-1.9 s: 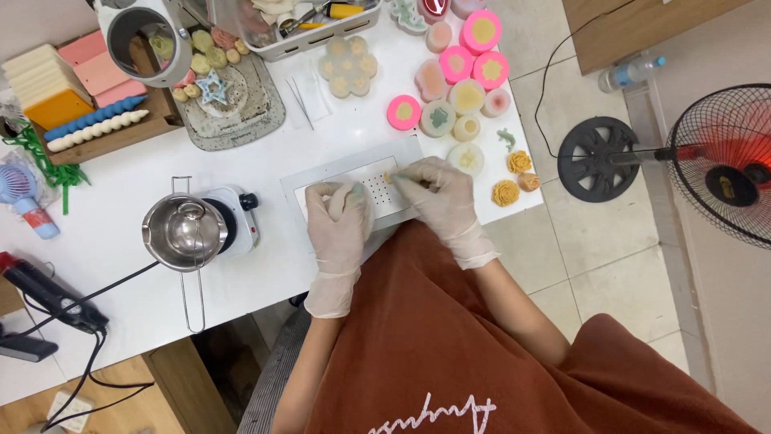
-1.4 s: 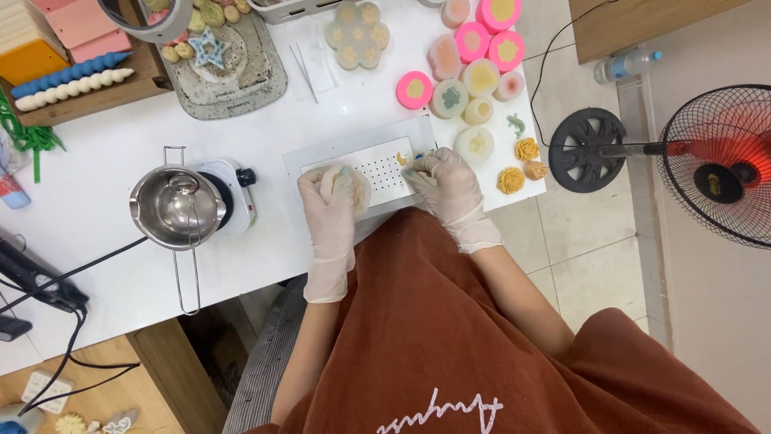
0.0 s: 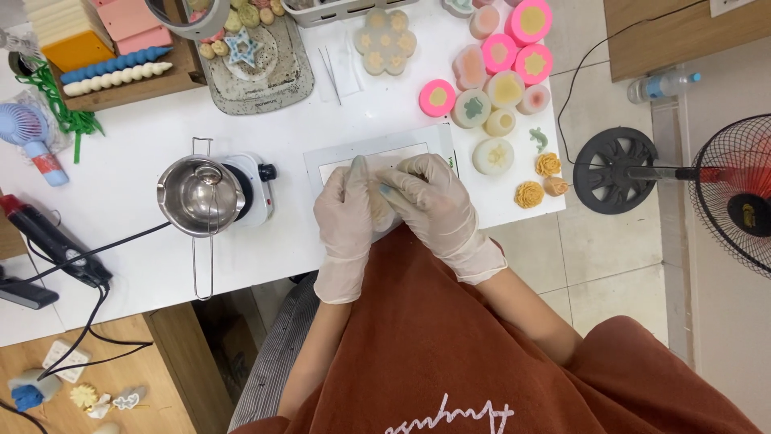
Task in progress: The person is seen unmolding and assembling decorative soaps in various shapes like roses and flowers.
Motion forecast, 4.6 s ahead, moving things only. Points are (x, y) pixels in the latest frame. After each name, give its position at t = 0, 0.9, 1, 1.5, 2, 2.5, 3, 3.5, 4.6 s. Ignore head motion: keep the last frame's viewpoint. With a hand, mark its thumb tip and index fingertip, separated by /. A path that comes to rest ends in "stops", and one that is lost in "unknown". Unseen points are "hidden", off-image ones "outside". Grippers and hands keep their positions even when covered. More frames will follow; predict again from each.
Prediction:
translucent silicone rose mold: (378, 205) (390, 200) (376, 200) (364, 183) (364, 180) (374, 174) (375, 168) (383, 169) (367, 171)
left hand: (360, 164)/(370, 176) (379, 164)/(376, 179) (366, 163)/(365, 179) (347, 165)/(345, 169) (342, 162)/(344, 163) (355, 160)/(355, 147) (349, 161)/(358, 156) (359, 163)/(367, 163) (365, 167)/(348, 153)
right hand: (385, 190)/(381, 170) (404, 188)/(406, 172) (421, 176)/(422, 165) (426, 171)/(425, 157) (423, 170)/(423, 157) (399, 187)/(395, 171) (383, 180)/(385, 159) (385, 181)/(385, 160) (410, 167)/(412, 153)

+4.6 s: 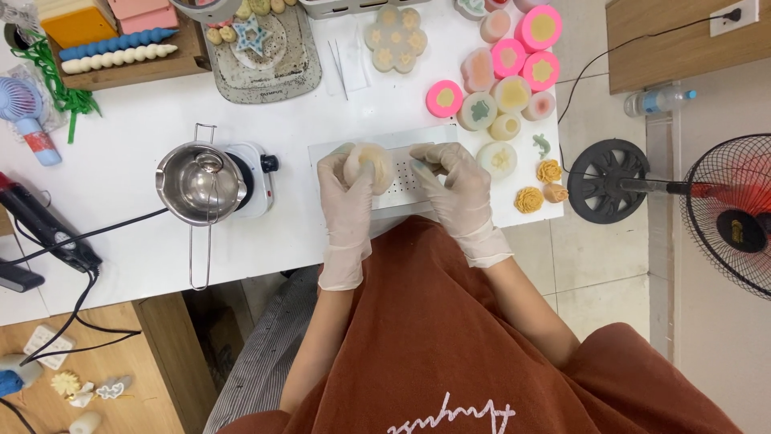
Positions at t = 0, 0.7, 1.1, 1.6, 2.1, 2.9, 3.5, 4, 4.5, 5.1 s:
translucent silicone rose mold: (370, 169) (375, 177) (379, 179) (384, 186) (371, 187) (371, 193) (362, 205) (370, 203) (391, 202) (406, 195)
left hand: (369, 165)/(352, 150) (367, 167)/(363, 150) (370, 163)/(364, 158) (378, 166)/(372, 165) (368, 171)/(362, 165) (371, 175)/(365, 173) (362, 181)/(362, 178) (366, 180)/(362, 177) (384, 182)/(377, 186) (396, 175)/(389, 177)
right hand: (414, 167)/(417, 154) (396, 174)/(398, 155) (390, 179)/(396, 164) (393, 179)/(398, 172) (432, 165)/(438, 161) (396, 191)/(395, 170) (380, 212)/(381, 189) (380, 223)/(371, 206) (397, 216)/(405, 196) (413, 203)/(421, 187)

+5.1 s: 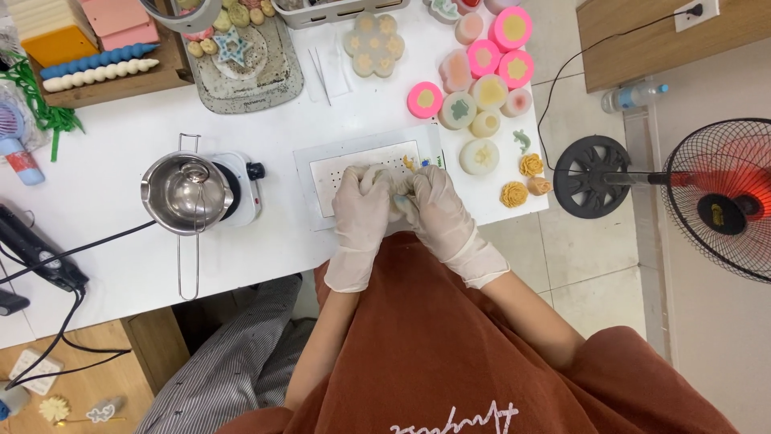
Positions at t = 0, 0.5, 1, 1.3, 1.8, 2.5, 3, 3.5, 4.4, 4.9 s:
translucent silicone rose mold: (393, 195) (369, 185) (365, 180) (371, 177) (378, 180) (418, 173) (401, 181) (394, 185) (364, 180) (334, 177)
left hand: (382, 176)/(376, 179) (360, 168)/(354, 166) (356, 165)/(351, 164) (364, 158)/(359, 155) (368, 157)/(368, 159) (397, 153)/(395, 155) (383, 156)/(381, 162) (383, 158)/(372, 166) (341, 152)/(365, 150) (304, 157)/(345, 145)
right hand: (400, 202)/(406, 186) (413, 175)/(418, 163) (414, 169)/(417, 160) (411, 171)/(415, 162) (397, 182)/(396, 166) (421, 181)/(417, 164) (435, 164)/(438, 154) (421, 175)/(420, 160) (417, 150)/(417, 148) (390, 162)/(394, 150)

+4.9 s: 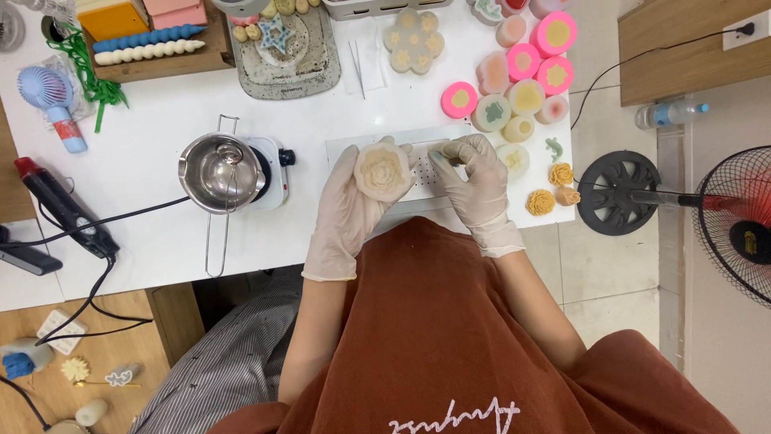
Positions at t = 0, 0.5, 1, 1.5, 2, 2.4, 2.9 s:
translucent silicone rose mold: (382, 171) (410, 198) (536, 208) (497, 147) (491, 140) (505, 142) (505, 142)
left hand: (352, 150)/(392, 142) (370, 169)/(407, 168) (399, 189)/(416, 192) (398, 184)/(411, 181) (409, 179)/(400, 167) (408, 186)/(400, 170) (398, 189)/(392, 175)
right hand: (434, 161)/(439, 150) (399, 229)/(402, 163) (535, 193)/(526, 192) (480, 169)/(493, 132) (476, 147)/(488, 129) (472, 166)/(497, 130) (437, 167)/(477, 125)

